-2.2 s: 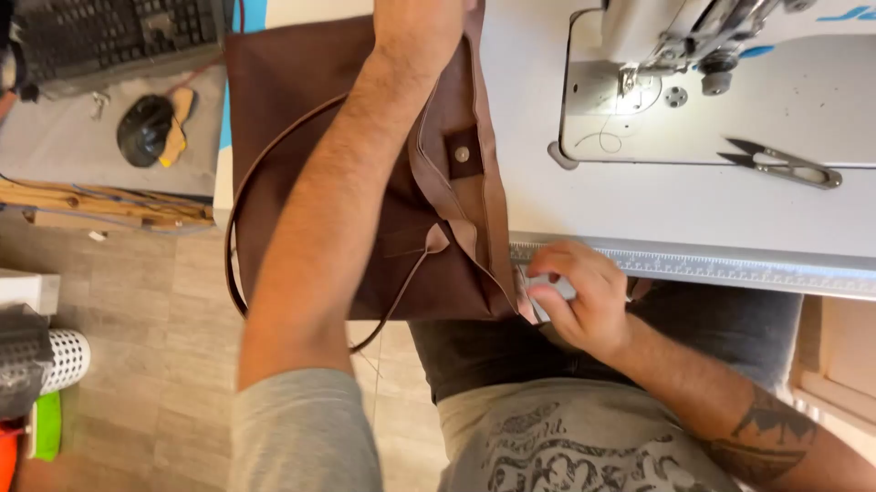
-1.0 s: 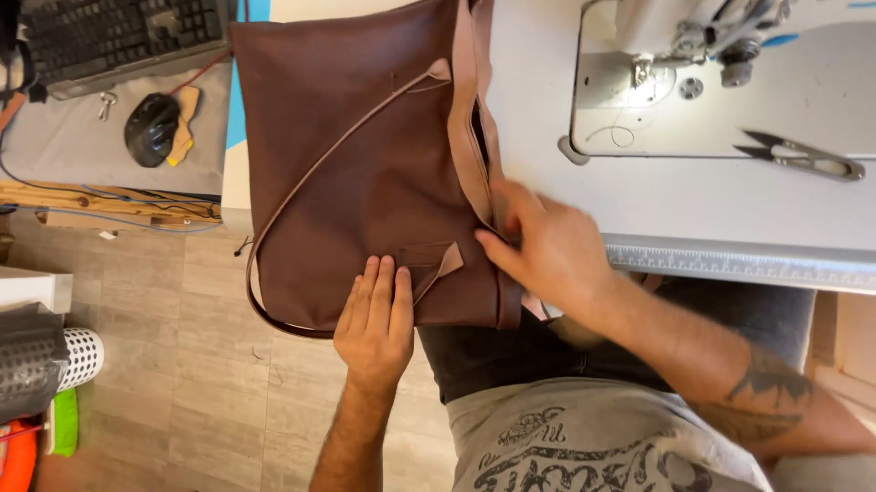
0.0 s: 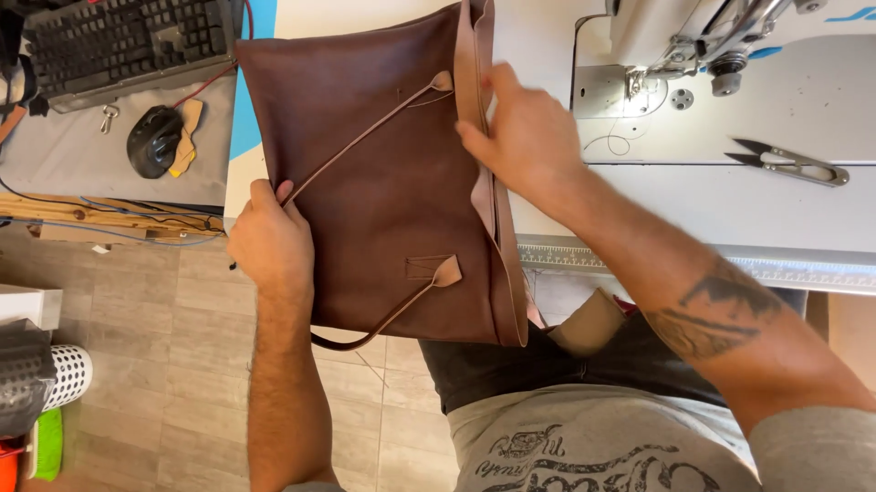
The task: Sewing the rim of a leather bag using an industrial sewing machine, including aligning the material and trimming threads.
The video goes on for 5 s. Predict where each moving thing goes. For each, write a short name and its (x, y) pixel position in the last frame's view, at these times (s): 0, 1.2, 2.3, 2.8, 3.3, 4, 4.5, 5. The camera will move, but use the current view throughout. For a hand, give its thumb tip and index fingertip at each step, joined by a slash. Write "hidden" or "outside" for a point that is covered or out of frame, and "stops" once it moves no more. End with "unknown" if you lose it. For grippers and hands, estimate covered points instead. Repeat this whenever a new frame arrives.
brown leather tote bag: (383, 180) (375, 175) (369, 134) (372, 123) (435, 144) (448, 138) stops
left hand: (280, 185)/(273, 207) (261, 157)/(263, 174) (449, 146)/(473, 98) (482, 133)/(475, 141) (563, 146)/(555, 161) (568, 145)/(572, 156) (575, 145)/(580, 147) (560, 140)/(567, 140)
right hand: (461, 135)/(486, 96) (436, 222)/(462, 151) (554, 221)/(555, 218) (545, 226)/(551, 222) (637, 160)/(658, 142) (802, 89)/(807, 108) (665, 163)/(648, 175) (581, 160)/(567, 148)

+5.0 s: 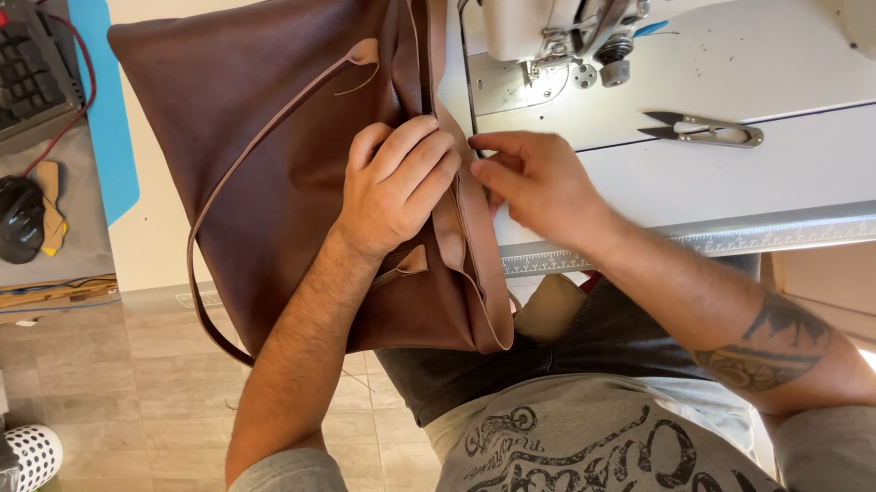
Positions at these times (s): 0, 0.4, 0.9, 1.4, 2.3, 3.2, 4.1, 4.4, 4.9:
brown leather tote bag: (315, 175) (318, 179) (336, 170) (337, 166) (328, 159) (325, 161) (327, 174) (328, 170) (337, 167)
left hand: (445, 161)/(458, 154) (459, 150)/(460, 136) (451, 143)/(481, 136) (458, 143)/(486, 134) (442, 134)/(447, 152) (454, 140)/(460, 137) (446, 131)/(456, 141) (471, 128)/(464, 152) (477, 117)/(478, 144)
right hand: (484, 166)/(469, 152) (482, 160)/(476, 150) (510, 170)/(506, 152) (508, 178)/(501, 153) (481, 144)/(481, 149) (470, 146)/(485, 152) (473, 153)/(486, 163) (477, 162)/(488, 170) (485, 176)/(492, 183)

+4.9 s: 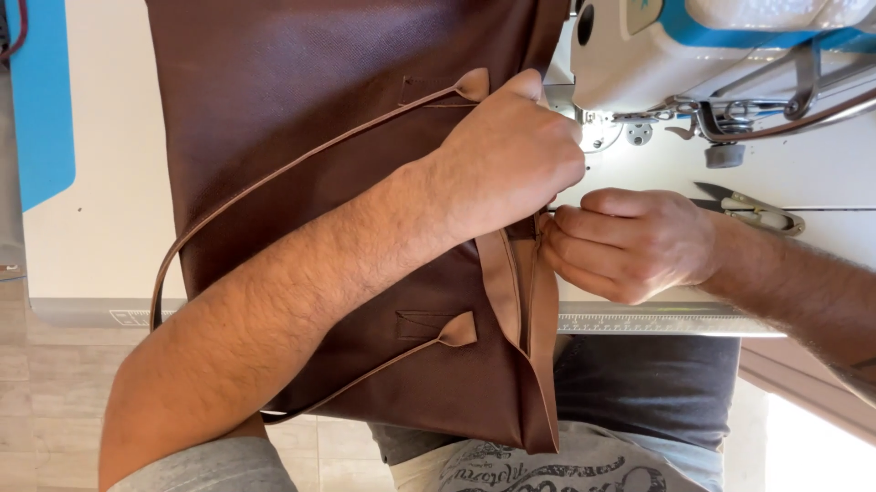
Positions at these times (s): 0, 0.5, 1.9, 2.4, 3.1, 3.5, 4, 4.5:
brown leather tote bag: (363, 191) (366, 195) (366, 184) (365, 188) (357, 186) (354, 188) (352, 181) (349, 179)
left hand: (528, 158)/(527, 190) (557, 214)/(536, 217) (533, 187)/(527, 193) (551, 173)/(527, 190) (548, 189)/(545, 193) (552, 189)/(536, 192) (533, 189)/(549, 187) (559, 161)/(524, 178)
right hand: (549, 237)/(551, 243) (551, 248)/(550, 254) (555, 212)/(561, 250) (573, 217)/(559, 209) (540, 217)/(546, 223) (548, 231)/(553, 224) (557, 230)/(554, 231) (555, 230)/(542, 224)

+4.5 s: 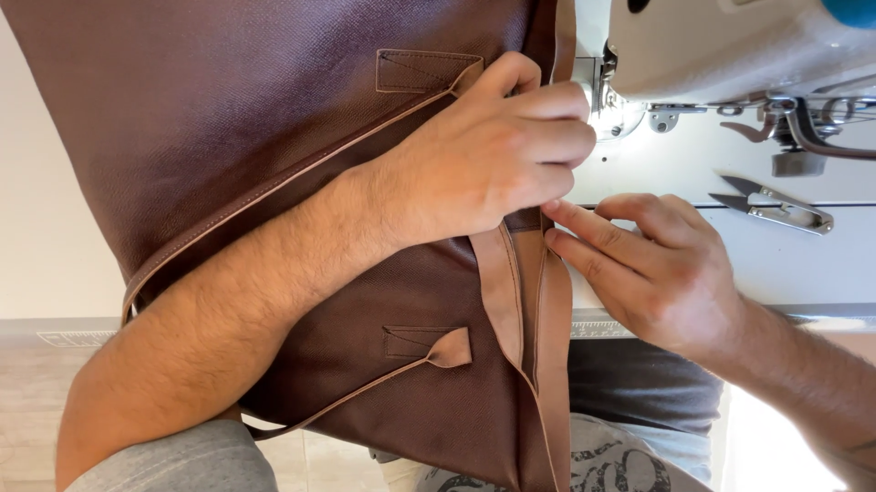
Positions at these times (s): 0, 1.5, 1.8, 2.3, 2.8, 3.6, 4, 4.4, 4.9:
brown leather tote bag: (322, 180) (338, 170) (336, 171) (331, 174) (332, 173) (323, 174) (329, 171) stops
left hand: (577, 158)/(535, 179) (589, 130)/(540, 168) (579, 121)/(522, 170) (574, 126)/(523, 168) (574, 134)/(523, 170) (570, 204)/(535, 169) (574, 209)/(536, 172) (556, 163)/(531, 164) (567, 162)/(547, 171)
right hand: (571, 241)/(555, 232) (571, 235)/(575, 236) (587, 247)/(576, 245) (561, 267)/(556, 274) (557, 257)/(575, 276) (573, 280)/(572, 276) (589, 255)/(570, 237) (593, 243)/(554, 233) (586, 243)/(553, 234)

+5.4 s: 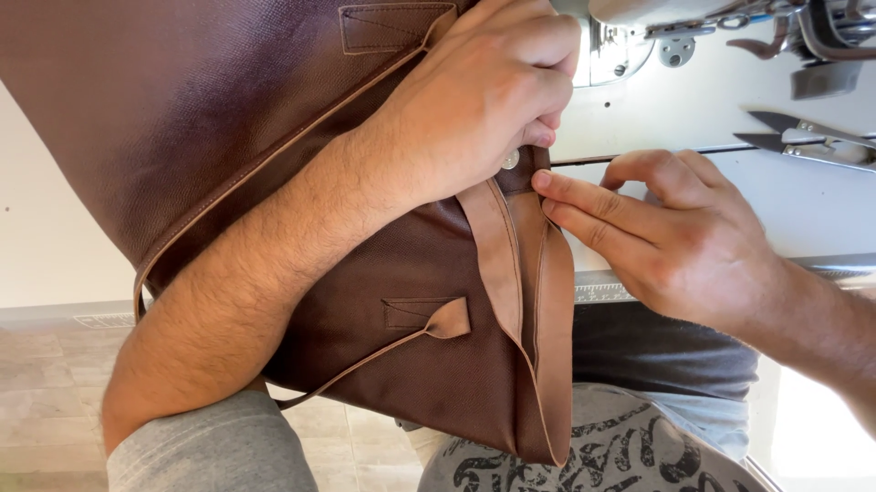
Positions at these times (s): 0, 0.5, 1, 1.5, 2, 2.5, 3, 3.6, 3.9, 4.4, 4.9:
brown leather tote bag: (309, 148) (310, 144) (300, 155) (296, 156) (287, 156) (287, 156) (292, 162) (297, 156) (303, 157) stops
left hand: (556, 117)/(518, 114) (566, 117)/(525, 118) (543, 127)/(533, 113) (524, 164)/(517, 170) (505, 168)/(516, 166) (510, 178)/(531, 146) (516, 176)/(526, 147) (511, 197)/(533, 135) (516, 202)/(538, 159) (526, 183)/(530, 165) (526, 186)/(533, 163)
right hand: (584, 209)/(551, 195) (582, 207)/(575, 196) (567, 185)/(568, 192) (572, 136)/(583, 163) (568, 132)/(555, 156) (561, 102)/(589, 140) (562, 117)/(576, 119) (544, 99)/(559, 129) (538, 130)/(561, 139) (542, 126)/(553, 146) (547, 138)/(526, 145)

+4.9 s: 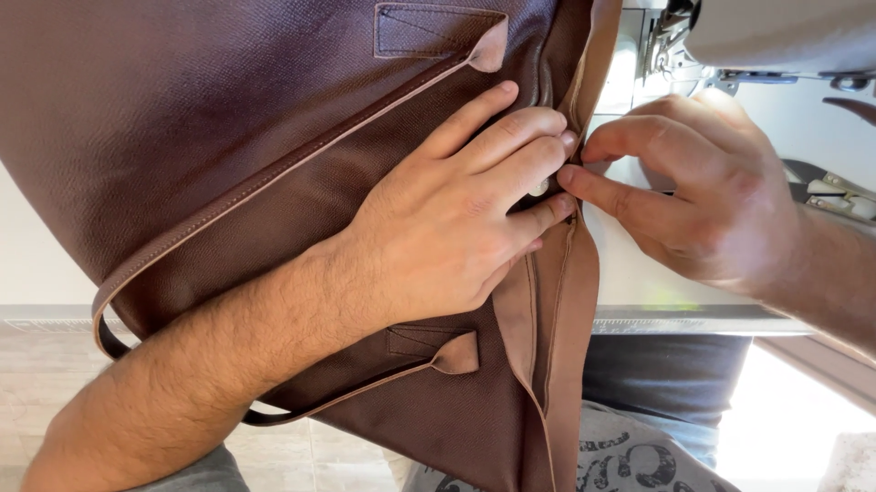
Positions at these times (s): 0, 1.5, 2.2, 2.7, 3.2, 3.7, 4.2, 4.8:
left hand: (558, 216)/(567, 191) (564, 213)/(558, 188) (551, 222)/(545, 202) (545, 233)/(565, 179) (548, 236)/(575, 179) (550, 237)/(581, 180) (571, 258)/(571, 185) (565, 252)/(572, 186)
right hand: (589, 167)/(563, 171) (579, 186)/(580, 192) (607, 242)/(573, 226) (615, 246)/(569, 226) (616, 250)/(584, 233) (622, 282)/(606, 259) (615, 288)/(600, 269) (612, 282)/(589, 262)

